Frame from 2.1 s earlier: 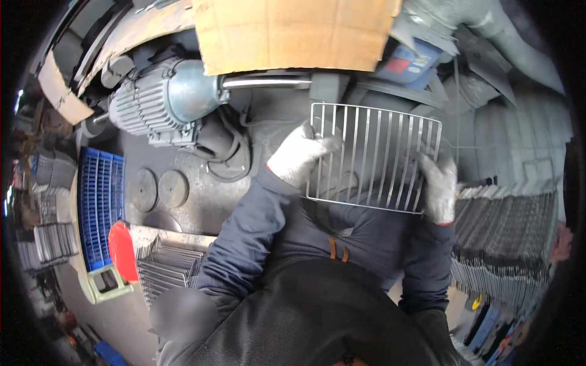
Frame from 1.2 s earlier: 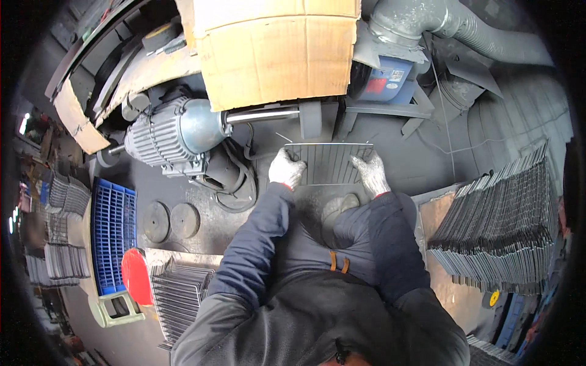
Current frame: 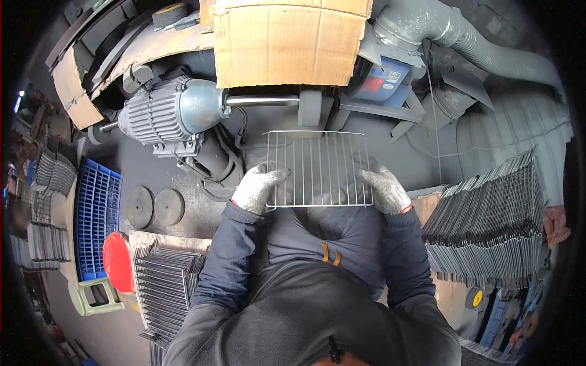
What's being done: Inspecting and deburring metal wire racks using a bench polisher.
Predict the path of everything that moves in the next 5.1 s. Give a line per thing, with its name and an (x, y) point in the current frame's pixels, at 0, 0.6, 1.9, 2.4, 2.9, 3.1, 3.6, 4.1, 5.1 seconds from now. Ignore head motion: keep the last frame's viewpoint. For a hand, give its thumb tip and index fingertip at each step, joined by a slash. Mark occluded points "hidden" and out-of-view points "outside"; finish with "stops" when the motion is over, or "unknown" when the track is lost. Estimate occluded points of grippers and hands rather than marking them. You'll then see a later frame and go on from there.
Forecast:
metal wire rack: (319, 169) (337, 145) hidden hidden hidden hidden hidden hidden hidden
metal wire rack: hidden hidden hidden (539, 229) (513, 279) (333, 249) (297, 176) (309, 159) (322, 160)
left hand: (282, 172)/(283, 168) (306, 141)/(313, 143) (210, 258)/(204, 238) unknown
right hand: (366, 184)/(358, 166) (379, 160)/(372, 149) (548, 270)/(559, 252) (538, 253)/(546, 238) (506, 279)/(534, 263) (367, 250)/(395, 206) (330, 159)/(327, 156) (338, 141)/(337, 139) (347, 142)/(346, 139)

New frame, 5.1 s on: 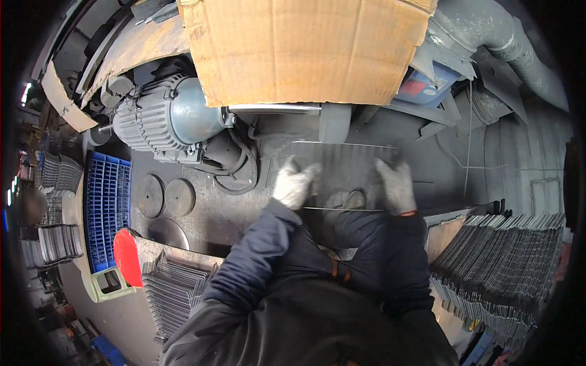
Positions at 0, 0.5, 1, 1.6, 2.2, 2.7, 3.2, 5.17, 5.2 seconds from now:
metal wire rack: (344, 177) (355, 183) (359, 184) (288, 211) (344, 183) (351, 181) (311, 176) (319, 211) (321, 213)
left hand: (313, 166)/(307, 163) (326, 168)/(320, 169) (329, 173)/(327, 167) (261, 205)/(256, 198) (299, 194)/(292, 182) (325, 170)/(317, 164) (286, 164)/(282, 157) (281, 214)/(277, 195) (281, 215)/(276, 197)
right hand: (376, 159)/(374, 153) (394, 176)/(390, 166) (397, 181)/(393, 173) (338, 198)/(364, 171) (388, 212)/(394, 191) (385, 176)/(383, 173) (348, 169)/(348, 165) (364, 215)/(363, 198) (367, 216)/(365, 200)

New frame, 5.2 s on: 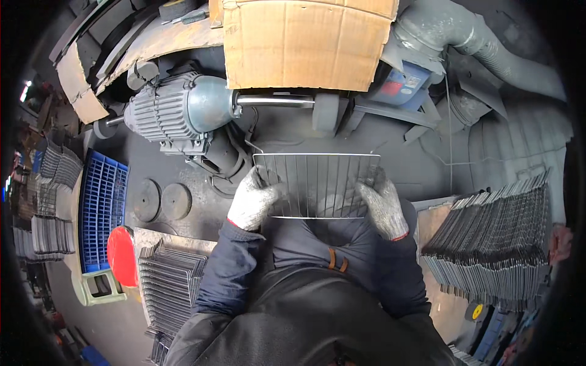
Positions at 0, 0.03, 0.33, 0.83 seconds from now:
left hand: (283, 189)/(279, 174) (283, 189)/(279, 175) (275, 189)/(266, 180) (281, 183)/(273, 178)

